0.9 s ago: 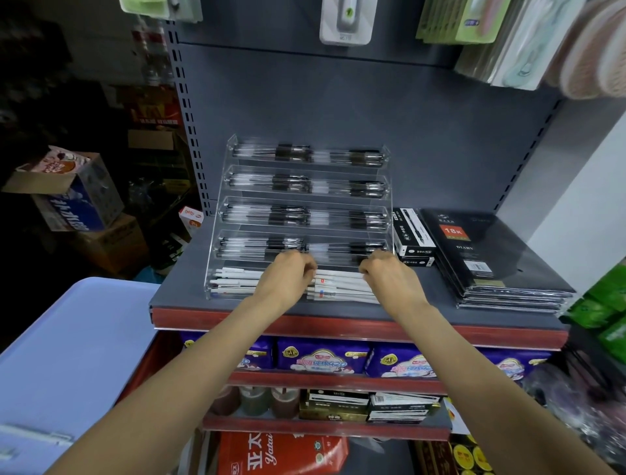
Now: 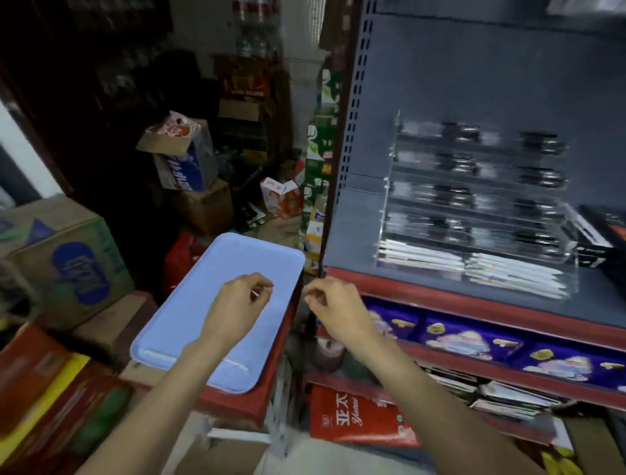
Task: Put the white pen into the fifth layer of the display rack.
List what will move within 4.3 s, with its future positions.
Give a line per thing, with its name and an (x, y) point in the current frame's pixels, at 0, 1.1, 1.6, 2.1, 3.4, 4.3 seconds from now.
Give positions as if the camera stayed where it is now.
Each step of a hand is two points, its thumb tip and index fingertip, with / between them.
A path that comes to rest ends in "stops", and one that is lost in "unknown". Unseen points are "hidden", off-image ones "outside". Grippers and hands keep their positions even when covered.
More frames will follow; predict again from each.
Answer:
white pen: hidden (200, 288) (314, 261) (385, 228) (390, 225) (422, 246)
white pen: hidden (215, 285) (327, 240) (414, 248) hidden hidden
left hand: (267, 289)/(272, 286) (212, 298)/(220, 277) (346, 258)/(323, 266) (380, 228)/(363, 180) (376, 218)/(358, 199) (382, 236)/(372, 221)
right hand: (309, 294)/(301, 290) (240, 295)/(241, 291) (341, 242)/(345, 238) (419, 247)/(413, 243) (410, 237)/(406, 237) (446, 244)/(436, 242)

